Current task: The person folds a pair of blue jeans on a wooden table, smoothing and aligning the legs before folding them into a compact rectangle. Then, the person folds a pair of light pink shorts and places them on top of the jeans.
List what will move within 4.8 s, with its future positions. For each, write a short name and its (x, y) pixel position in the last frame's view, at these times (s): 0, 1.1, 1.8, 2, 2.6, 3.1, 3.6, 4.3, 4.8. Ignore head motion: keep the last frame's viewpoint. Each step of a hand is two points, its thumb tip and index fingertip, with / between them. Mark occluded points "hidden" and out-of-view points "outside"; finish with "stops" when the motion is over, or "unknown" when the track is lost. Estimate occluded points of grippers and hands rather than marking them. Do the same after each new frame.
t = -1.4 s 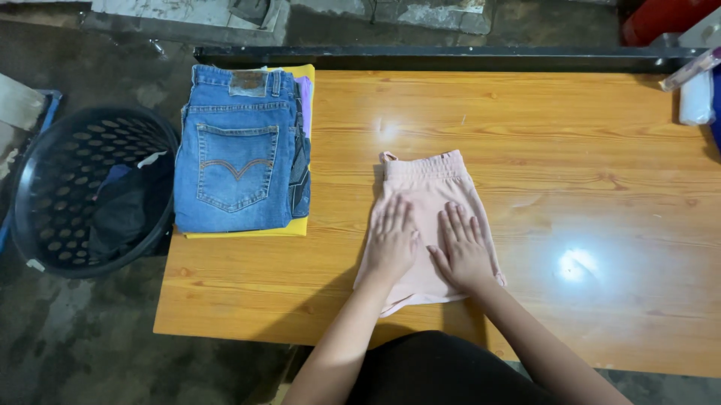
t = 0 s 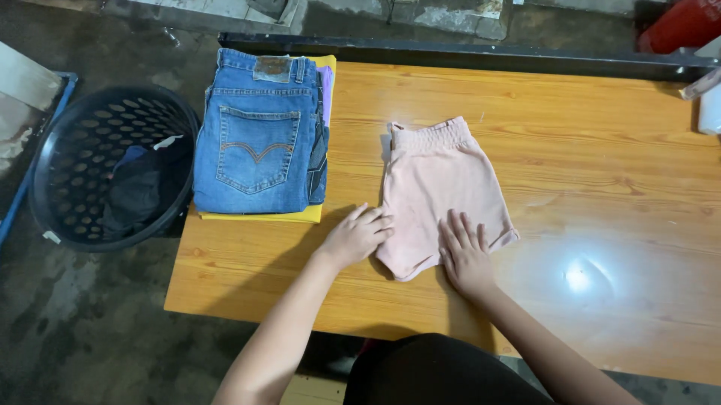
light pink shorts: (442, 197) (445, 199) (444, 199) (445, 198) (445, 195) (430, 223) (331, 225) (279, 136) (273, 126)
left hand: (380, 241)/(389, 235) (434, 247)/(423, 242) (429, 242)/(432, 230) (429, 238)/(434, 228) (439, 267)/(449, 239) (426, 256)/(420, 254) (245, 188)/(253, 193) (226, 86)/(217, 76) (218, 131)/(194, 112)
right hand: (442, 251)/(441, 222) (464, 264)/(464, 245) (456, 259)/(460, 263) (461, 264)/(470, 256) (449, 263)/(449, 255) (481, 257)/(480, 246) (397, 187)/(416, 156) (312, 95)/(312, 80) (303, 149)/(317, 112)

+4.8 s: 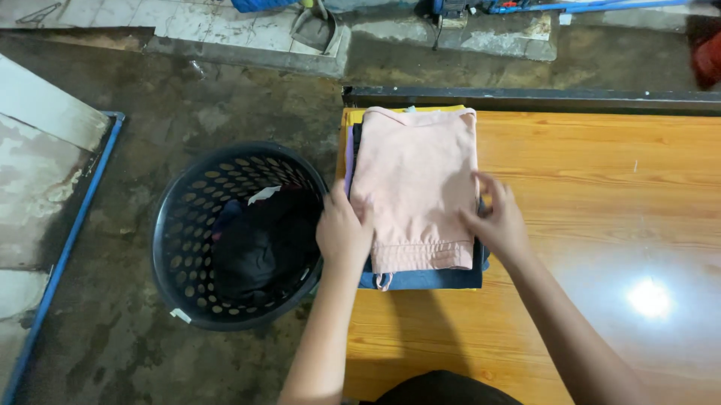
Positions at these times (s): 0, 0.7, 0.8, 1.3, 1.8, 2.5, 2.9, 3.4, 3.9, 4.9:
left hand: (370, 201)/(341, 181) (378, 261)/(356, 232) (381, 247)/(359, 217) (416, 212)/(416, 178) (399, 162)/(392, 127) (400, 179)/(402, 153) (409, 187)/(393, 149) (376, 191)/(349, 174) (404, 244)/(394, 211) (402, 188)/(403, 159)
right hand: (459, 215)/(474, 174) (466, 255)/(479, 238) (456, 252)/(469, 226) (417, 229)/(424, 193) (435, 230)/(462, 193) (411, 210)/(404, 164) (431, 153)/(449, 119) (474, 169)/(475, 152) (414, 239)/(415, 209) (409, 198)/(409, 160)

